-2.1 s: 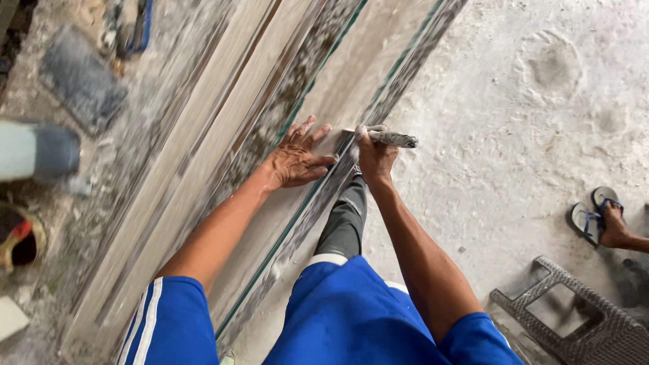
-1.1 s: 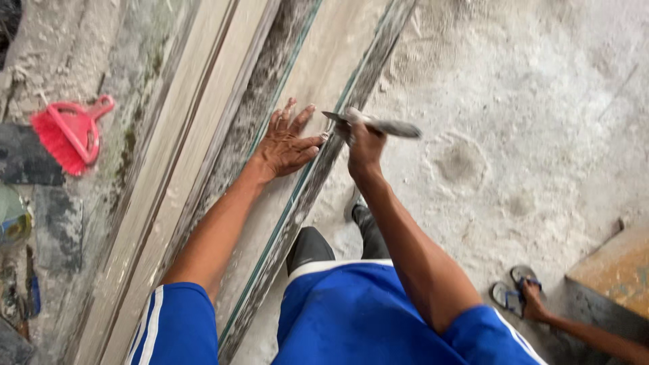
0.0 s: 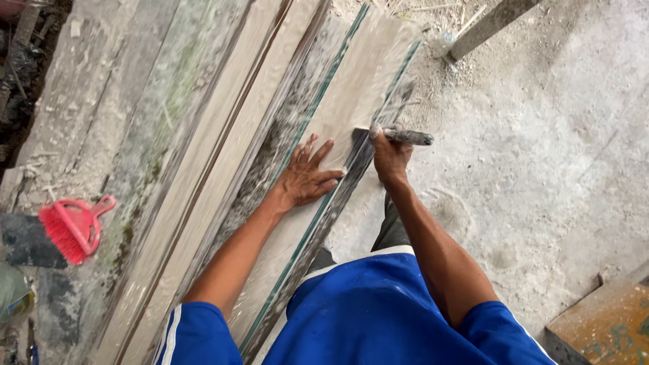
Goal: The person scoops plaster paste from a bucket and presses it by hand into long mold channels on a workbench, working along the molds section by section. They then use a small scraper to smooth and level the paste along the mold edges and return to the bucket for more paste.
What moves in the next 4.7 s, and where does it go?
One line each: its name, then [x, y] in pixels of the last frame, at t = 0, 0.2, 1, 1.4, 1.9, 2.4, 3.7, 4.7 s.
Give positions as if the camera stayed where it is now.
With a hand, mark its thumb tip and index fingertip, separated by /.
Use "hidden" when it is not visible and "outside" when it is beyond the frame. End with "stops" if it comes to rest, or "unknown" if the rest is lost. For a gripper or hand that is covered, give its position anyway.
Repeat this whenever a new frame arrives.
plaster-crusted putty knife: [396, 135] [424, 80] [497, 60] [477, 19] [430, 6] outside outside [308, 8]
left hand: [335, 185]/[340, 176] [361, 132]/[365, 125] [412, 47]/[402, 31] [398, 80]/[389, 66] [386, 56]/[363, 47] [383, 40]/[359, 39] [324, 36]/[310, 36] outside/[358, 6]
right hand: [374, 124]/[377, 131] [401, 67]/[406, 73] [473, 53]/[470, 60] [452, 23]/[450, 28] [410, 17]/[410, 24] [411, 8]/[406, 22] [347, 0]/[350, 11] [331, 16]/[331, 13]

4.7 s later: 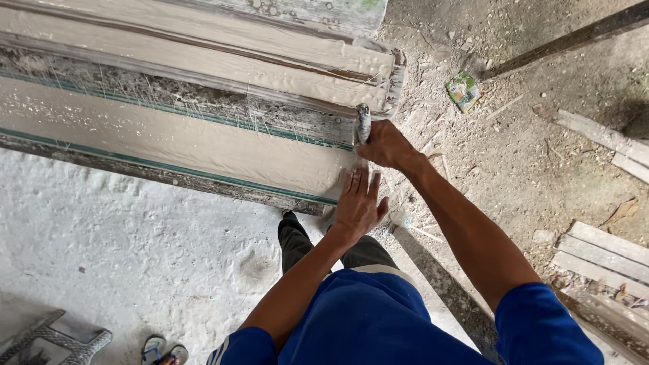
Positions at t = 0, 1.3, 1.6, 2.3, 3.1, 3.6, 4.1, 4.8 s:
plaster-crusted putty knife: [363, 127] [47, 40] outside outside outside outside outside outside
left hand: [386, 199]/[375, 172] [178, 116]/[165, 92] [74, 88]/[62, 64] outside outside outside outside outside
right hand: [361, 151]/[365, 148] [110, 74]/[120, 71] outside/[11, 44] outside outside outside outside outside

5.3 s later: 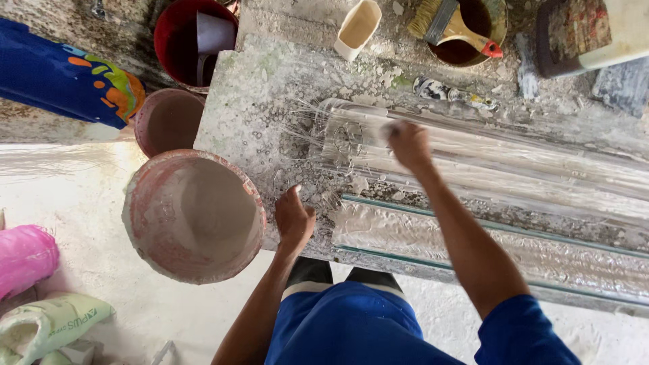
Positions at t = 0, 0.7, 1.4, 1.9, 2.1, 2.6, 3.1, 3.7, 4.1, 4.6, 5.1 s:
left hand: [309, 204]/[298, 187] [350, 157]/[346, 149] [337, 216]/[338, 220] [337, 172]/[340, 175] [328, 123]/[329, 122] [304, 114]/[302, 114] [323, 117]/[314, 114] [337, 125]/[314, 113] [336, 125]/[315, 113] [325, 156]/[304, 146] [332, 162]/[332, 157]
right hand: [387, 125]/[385, 130] [370, 149]/[369, 151] [344, 226]/[358, 218] [345, 173]/[354, 158] [334, 128]/[341, 100] [318, 126]/[321, 111] [365, 125]/[376, 116] [379, 135]/[384, 125] [350, 162]/[352, 140] [350, 135]/[342, 127] [349, 165]/[349, 155]

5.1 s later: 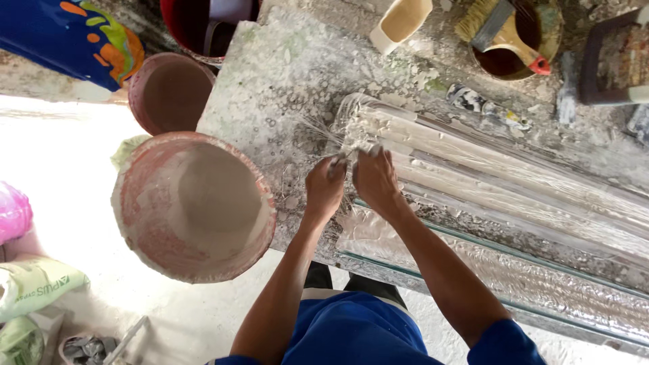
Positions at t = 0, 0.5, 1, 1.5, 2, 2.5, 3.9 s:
left hand: [342, 162]/[341, 155] [322, 145]/[320, 142] [309, 148]/[307, 144] [341, 155]/[315, 139] [340, 152]/[317, 140] [345, 150]/[318, 138] [299, 193]/[292, 190]
right hand: [358, 166]/[359, 155] [337, 154]/[338, 135] [334, 148]/[334, 142] [354, 168]/[366, 158] [360, 173]/[356, 153] [356, 169]/[354, 152] [362, 186]/[362, 176]

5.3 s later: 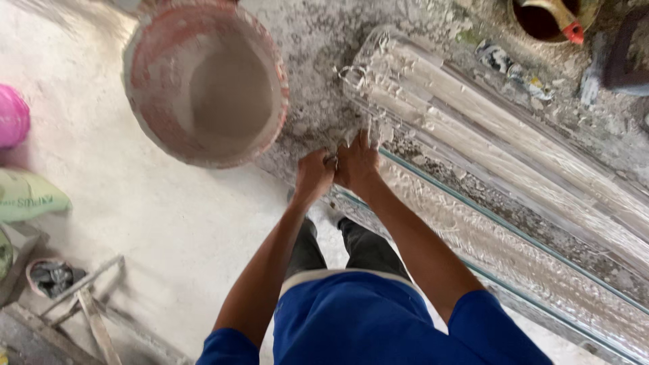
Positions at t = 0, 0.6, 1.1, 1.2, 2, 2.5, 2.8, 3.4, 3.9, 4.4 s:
left hand: [331, 157]/[329, 161] [333, 155]/[336, 146] [352, 177]/[331, 162] [350, 174]/[329, 163] [349, 172]/[331, 166] [335, 190]/[332, 171] [338, 176]/[330, 171] [350, 169]/[330, 162] [348, 188]/[333, 160] [334, 184]/[331, 153]
right hand: [333, 167]/[346, 144] [362, 171]/[369, 169] [380, 195]/[398, 190] [364, 194]/[381, 179] [341, 199]/[360, 179] [332, 211]/[350, 187] [334, 200]/[354, 177] [367, 211]/[391, 204] [405, 225]/[425, 210] [399, 217]/[407, 204]

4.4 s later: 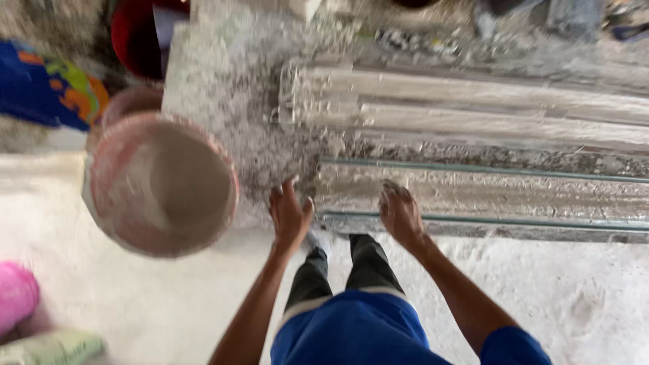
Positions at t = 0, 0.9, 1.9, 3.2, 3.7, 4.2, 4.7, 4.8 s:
rectangular gray scraper plate: [575, 17] [575, 17] [379, 130] [384, 87] [493, 99] [622, 92] outside outside
left hand: [312, 201]/[295, 175] [408, 175]/[394, 154] [391, 148]/[378, 127] [415, 96]/[393, 89] [562, 105]/[527, 105] outside outside outside
right hand: [378, 201]/[379, 186] [527, 82]/[524, 91] [454, 102]/[443, 55] [415, 88]/[405, 75] [568, 97]/[556, 87] outside outside outside

